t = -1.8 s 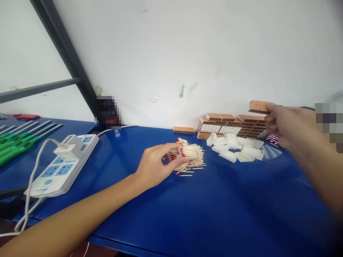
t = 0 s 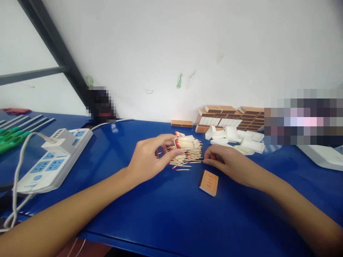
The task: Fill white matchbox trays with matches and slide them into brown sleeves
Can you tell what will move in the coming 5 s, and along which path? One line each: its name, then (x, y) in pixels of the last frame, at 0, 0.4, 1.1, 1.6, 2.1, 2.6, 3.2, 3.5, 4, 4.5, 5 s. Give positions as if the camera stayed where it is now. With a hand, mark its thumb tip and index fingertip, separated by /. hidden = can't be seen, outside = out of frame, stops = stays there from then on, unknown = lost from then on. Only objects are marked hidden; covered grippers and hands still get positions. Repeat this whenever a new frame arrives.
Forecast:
white tray full of matches: (184, 143) (184, 143) (185, 144) (184, 143) (182, 142) (182, 145) (185, 151) (190, 159) (189, 159) (189, 160) (188, 164)
pinch of red-tipped matches: hidden hidden (183, 171) (183, 171) (182, 173) (183, 174) (189, 156) (191, 159) (189, 161) (189, 162) hidden
left hand: (182, 151)/(177, 139) (182, 152)/(177, 139) (181, 152)/(177, 139) (181, 154)/(177, 139) (179, 152)/(175, 138) (179, 154)/(174, 140) (182, 160)/(178, 145) (189, 170)/(183, 154) (188, 170)/(184, 154) (189, 171)/(184, 154) (190, 175)/(186, 159)
right hand: (204, 159)/(208, 163) (199, 161)/(202, 165) (187, 169)/(181, 164) (188, 170)/(190, 172) (189, 170)/(190, 174) (190, 171)/(190, 171) (200, 155)/(200, 158) (196, 158)/(197, 160) (197, 159)/(197, 162) (196, 160)/(196, 162) (193, 164)/(194, 167)

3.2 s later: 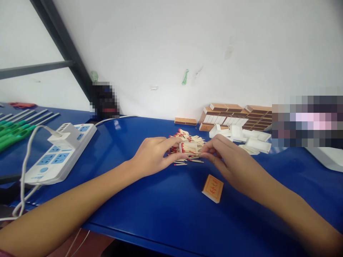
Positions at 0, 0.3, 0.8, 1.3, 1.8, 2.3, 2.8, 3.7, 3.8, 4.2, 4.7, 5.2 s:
white tray full of matches: (189, 148) (194, 156) (194, 156) (194, 157) (193, 161) (192, 159) (182, 135) (194, 157) (195, 159) (194, 158) (193, 153) (187, 144)
brown matchbox sleeve: (213, 188) (213, 188) (213, 188) (213, 188) (213, 188) (213, 188) (213, 188) (213, 188) (213, 188) (213, 188) (213, 188) (211, 178)
left hand: (187, 157)/(182, 142) (193, 167)/(188, 151) (193, 166)/(188, 151) (193, 168)/(189, 151) (194, 172)/(190, 156) (194, 169)/(191, 154) (179, 141)/(176, 133) (191, 164)/(187, 149) (194, 167)/(189, 150) (193, 165)/(189, 150) (191, 158)/(187, 146) (185, 150)/(181, 140)
right hand: (205, 152)/(205, 156) (201, 155)/(202, 157) (201, 156)/(201, 159) (201, 158)/(201, 160) (197, 161)/(198, 164) (197, 158)/(196, 159) (197, 162)/(195, 163) (206, 154)/(206, 157) (203, 155)/(203, 159) (203, 156)/(204, 158) (206, 152)/(202, 154) (215, 183)/(208, 173)

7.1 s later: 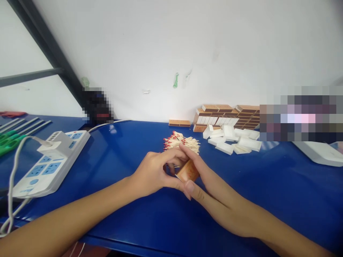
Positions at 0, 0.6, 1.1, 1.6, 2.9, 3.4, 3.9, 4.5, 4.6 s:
brown matchbox sleeve: (188, 171) (172, 117) (183, 119) stops
brown matchbox sleeve: hidden hidden hidden (266, 105) (251, 106) (244, 132) (235, 167) stops
white matchbox tray: hidden hidden hidden hidden (241, 147) (241, 147) (240, 148) (182, 184) (182, 184)
left hand: (193, 188)/(187, 162) (172, 120)/(168, 115) (183, 120)/(180, 117) (172, 139)/(171, 136) (170, 154)/(171, 149) (172, 158)/(173, 153) (169, 154)/(170, 150) (183, 196)/(177, 178) (183, 196)/(176, 178)
right hand: (186, 185)/(183, 145) (206, 145)/(204, 132) (208, 147)/(201, 148) (215, 129)/(219, 133) (243, 109)/(258, 111) unknown

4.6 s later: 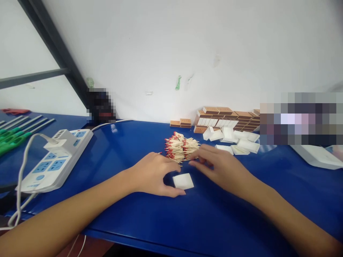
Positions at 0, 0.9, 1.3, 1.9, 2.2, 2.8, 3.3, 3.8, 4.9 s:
white matchbox tray: (183, 181) (185, 181) (186, 178) (184, 169) (184, 167) (187, 172) (187, 175) (187, 177) (188, 179)
pinch of red-tipped matches: hidden hidden hidden (199, 153) (195, 158) (187, 175) (189, 180) stops
left hand: (184, 193)/(177, 176) (182, 192)/(175, 178) (184, 188)/(177, 175) (182, 176)/(179, 164) (182, 174)/(180, 163) (186, 180)/(182, 167) (186, 185)/(180, 173) (186, 186)/(179, 173) (185, 187)/(176, 175)
right hand: (192, 163)/(192, 163) (195, 154)/(198, 155) (196, 154)/(198, 155) (204, 152)/(205, 155) (202, 158)/(203, 161) (191, 169)/(192, 169) (190, 175)/(191, 178) (191, 172)/(193, 176) (192, 177)/(194, 181)

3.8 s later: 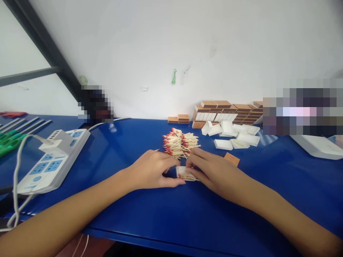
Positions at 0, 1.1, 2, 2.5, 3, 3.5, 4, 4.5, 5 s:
pinch of red-tipped matches: hidden hidden hidden hidden hidden (194, 157) (182, 167) (183, 172) hidden
right hand: (189, 168)/(191, 172) (190, 173)/(193, 177) (188, 177)/(194, 182) (196, 155)/(203, 156) (198, 157)/(202, 159) (201, 155)/(204, 158) (190, 166)/(191, 170) (186, 172)/(190, 177) (197, 161)/(202, 162)

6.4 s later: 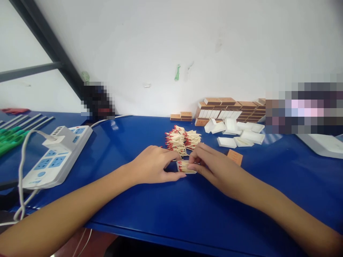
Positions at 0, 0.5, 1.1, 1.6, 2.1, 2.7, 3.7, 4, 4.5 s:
white matchbox tray: (186, 167) (186, 169) (186, 169) (188, 171) (187, 171) (188, 172) (188, 169) (189, 177) (187, 167)
left hand: (184, 175)/(174, 166) (186, 178)/(176, 166) (185, 178)/(176, 167) (185, 179)/(178, 167) (182, 180)/(178, 167) (183, 180)/(178, 168) (183, 177)/(177, 166) (183, 184)/(179, 171) (183, 176)/(175, 166)
right hand: (190, 164)/(194, 167) (190, 167)/(193, 171) (193, 168)/(194, 172) (197, 162)/(200, 164) (196, 165)/(199, 171) (208, 155)/(210, 159) (195, 159)/(196, 164) (192, 160)/(195, 161) (194, 162)/(198, 166)

